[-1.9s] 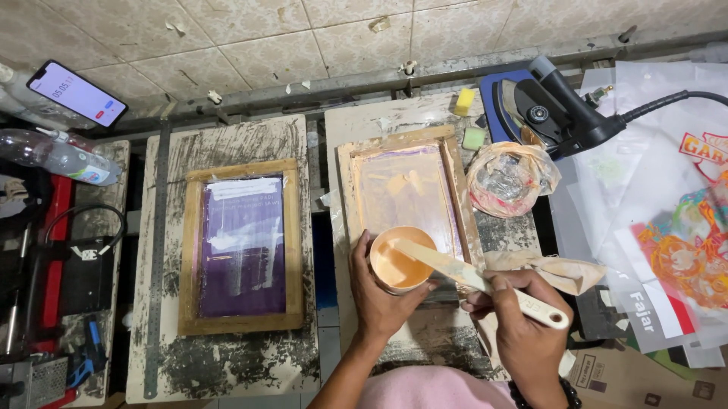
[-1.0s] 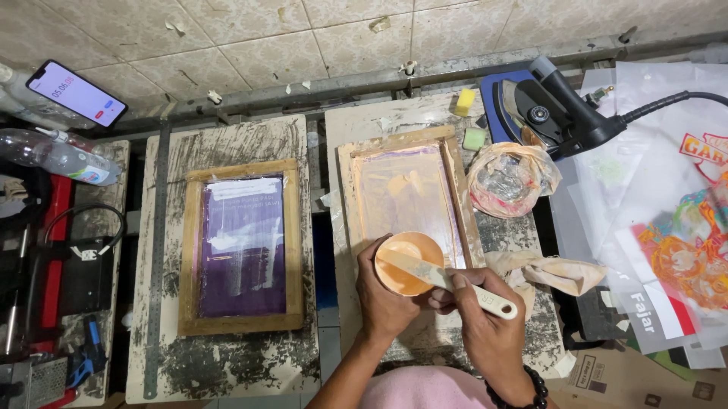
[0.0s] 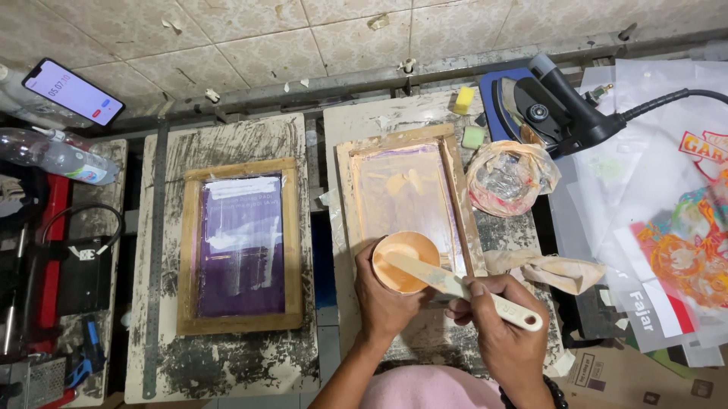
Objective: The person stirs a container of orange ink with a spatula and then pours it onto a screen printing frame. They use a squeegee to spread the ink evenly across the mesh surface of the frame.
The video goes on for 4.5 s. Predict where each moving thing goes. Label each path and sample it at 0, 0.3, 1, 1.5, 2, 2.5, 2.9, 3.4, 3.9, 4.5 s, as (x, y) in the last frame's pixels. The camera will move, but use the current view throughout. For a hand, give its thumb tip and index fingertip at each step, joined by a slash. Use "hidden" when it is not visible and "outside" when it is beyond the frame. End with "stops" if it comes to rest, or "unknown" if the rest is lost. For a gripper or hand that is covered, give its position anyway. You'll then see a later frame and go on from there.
cup of orange ink: (406, 262) (408, 265) (406, 264) (408, 264) (390, 257) (399, 261) (404, 261) stops
white plastic spatula: (462, 287) (457, 282) (469, 282) (465, 279) (509, 284) (460, 289) (443, 289) (463, 283) (458, 279) (468, 277)
left hand: (436, 284)/(378, 244) (437, 289)/(382, 246) (436, 284)/(381, 247) (431, 283)/(380, 246) (421, 278)/(366, 234) (432, 285)/(372, 238) (428, 280)/(380, 245) (438, 291)/(385, 247) (437, 286)/(383, 246) (433, 287)/(382, 247)
right hand: (477, 283)/(464, 287) (466, 277)/(457, 284) (488, 279)/(476, 282) (480, 276)/(470, 282) (540, 280)/(524, 281) (472, 286)/(461, 293) (448, 285)/(439, 291) (481, 277)/(467, 285) (475, 277)/(462, 280) (487, 272)/(476, 282)

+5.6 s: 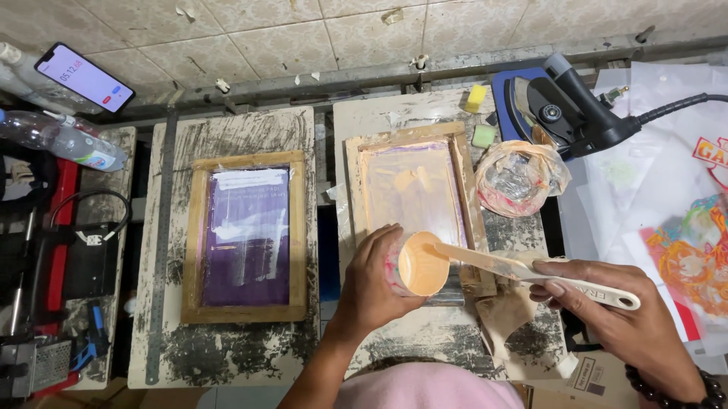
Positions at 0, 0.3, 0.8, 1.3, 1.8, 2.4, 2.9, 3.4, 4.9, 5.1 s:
cup of orange ink: (419, 264) (420, 269) (422, 267) (430, 263) (429, 250) (426, 244) (394, 232) (354, 244) (349, 243) (348, 247)
white plastic spatula: (532, 274) (529, 274) (534, 282) (540, 297) (526, 311) (505, 313) (511, 285) (474, 221) (427, 228) (446, 250)
left hand: (427, 298)/(397, 230) (419, 306)/(408, 232) (417, 300)/(416, 232) (436, 289)/(421, 228) (446, 269)/(411, 216) (405, 230)/(412, 218) (406, 245)/(361, 210) (377, 258)/(320, 229) (375, 258)/(317, 228) (376, 263)/(319, 233)
right hand: (550, 289)/(533, 267) (549, 289)/(520, 271) (557, 299)/(530, 281) (563, 305)/(544, 302) (548, 317)/(531, 311) (519, 315)/(505, 308) (541, 293)/(536, 290) (495, 265)/(493, 236) (451, 259)/(434, 239) (470, 259)/(451, 246)

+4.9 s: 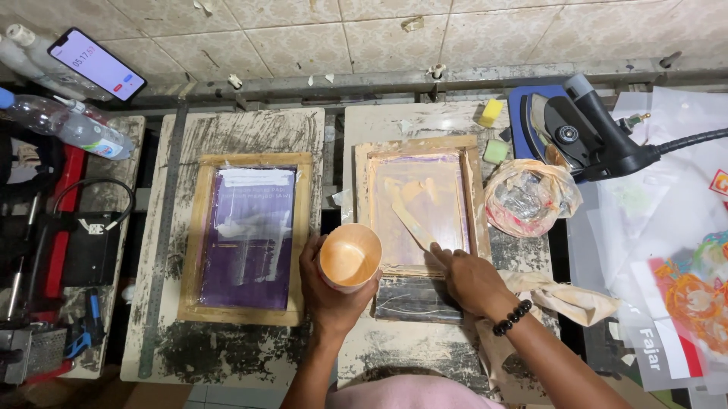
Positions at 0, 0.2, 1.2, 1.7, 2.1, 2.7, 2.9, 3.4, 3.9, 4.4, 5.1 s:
cup of orange ink: (349, 257) (347, 260) (394, 271) (440, 279) (448, 271) (543, 206) (533, 194) stops
white plastic spatula: (429, 242) (447, 268) (540, 274) (486, 299) (483, 306) (567, 237) (552, 221) (546, 224) stops
dark squeegee: (416, 298) (416, 298) (416, 298) (416, 298) (416, 298) (416, 298) (416, 298) (416, 298) (412, 298) (401, 281) (435, 225)
left hand: (374, 272)/(317, 239) (375, 278)/(320, 243) (423, 301)/(368, 244) (453, 311)/(424, 249) (457, 304)/(437, 239) (513, 231)/(515, 186) (501, 212)/(509, 180) (446, 200)/(436, 206) (378, 270)/(356, 299) (336, 250)/(368, 269) (287, 218)/(388, 204)
right hand: (451, 276)/(435, 253) (470, 279)/(452, 264) (572, 304)/(551, 281) (512, 332)/(504, 311) (501, 348)/(536, 279) (531, 236)/(564, 204) (529, 230)/(558, 201) (610, 277)/(614, 271) (426, 334)/(409, 286) (413, 286)/(412, 266) (445, 251)/(447, 237)

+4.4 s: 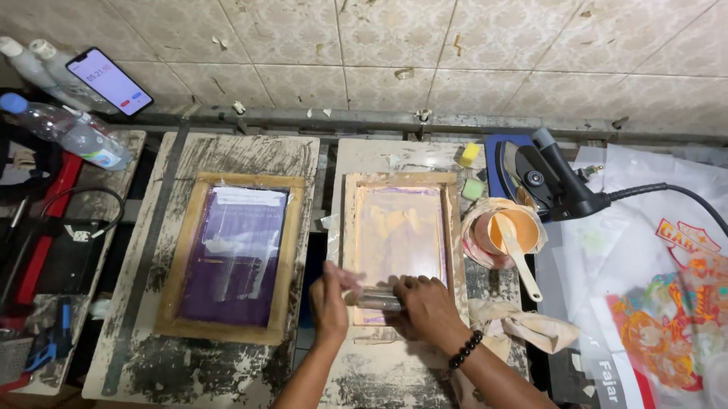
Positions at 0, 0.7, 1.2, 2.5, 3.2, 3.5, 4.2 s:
dark squeegee: (387, 300) (420, 248) (398, 204) (396, 220) (398, 248) (395, 218) (398, 257)
left hand: (328, 266)/(356, 287) (288, 232)/(379, 226) (385, 221)/(398, 197) (385, 229)/(390, 222) (383, 259)/(391, 251) (384, 226)/(391, 217) (387, 266)/(393, 256)
right hand: (396, 307)/(396, 289) (428, 274)/(430, 262) (416, 218)/(414, 210) (411, 228)/(413, 226) (417, 261)/(414, 253) (414, 229)/(412, 223) (418, 272)/(415, 263)

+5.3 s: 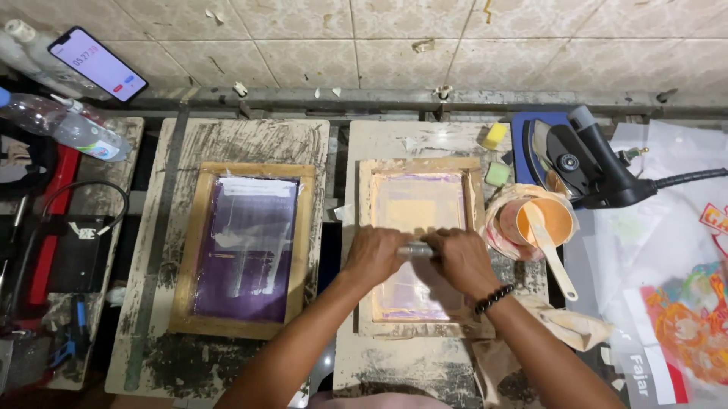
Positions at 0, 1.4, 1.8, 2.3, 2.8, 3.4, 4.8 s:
dark squeegee: (417, 249) (415, 205) (424, 259) (419, 254) (423, 236) (415, 228) (419, 245)
left hand: (403, 258)/(406, 246) (402, 215)/(407, 202) (409, 269)/(415, 257) (405, 262)/(410, 251) (409, 248)/(414, 234) (404, 239)/(413, 226) (406, 258)/(414, 244)
right hand: (435, 261)/(434, 254) (433, 213)/(432, 207) (449, 273)/(446, 263) (438, 264)/(437, 257) (442, 245)/(445, 240) (429, 231)/(420, 222) (436, 256)/(426, 241)

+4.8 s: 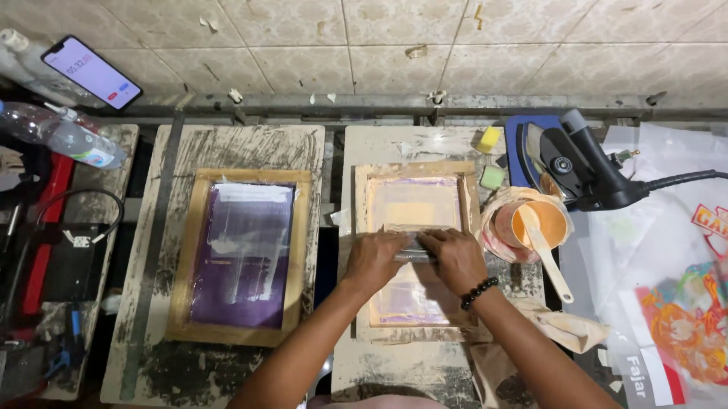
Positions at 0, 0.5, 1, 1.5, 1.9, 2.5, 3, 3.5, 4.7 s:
dark squeegee: (414, 247) (410, 233) (413, 215) (411, 203) (417, 285) (413, 258) (412, 257) (408, 229) (410, 277)
left hand: (401, 260)/(408, 246) (402, 242)/(405, 228) (402, 224)/(410, 213) (397, 211)/(403, 200) (404, 299)/(406, 282) (398, 271)/(404, 257) (403, 272)/(407, 258) (395, 239)/(404, 228) (344, 284)/(348, 253)
right hand: (431, 256)/(421, 242) (434, 239)/(431, 231) (430, 224)/(420, 208) (429, 212)/(427, 206) (436, 297)/(436, 289) (436, 268)/(431, 259) (434, 268)/(433, 262) (424, 234)/(413, 222) (430, 288)/(426, 282)

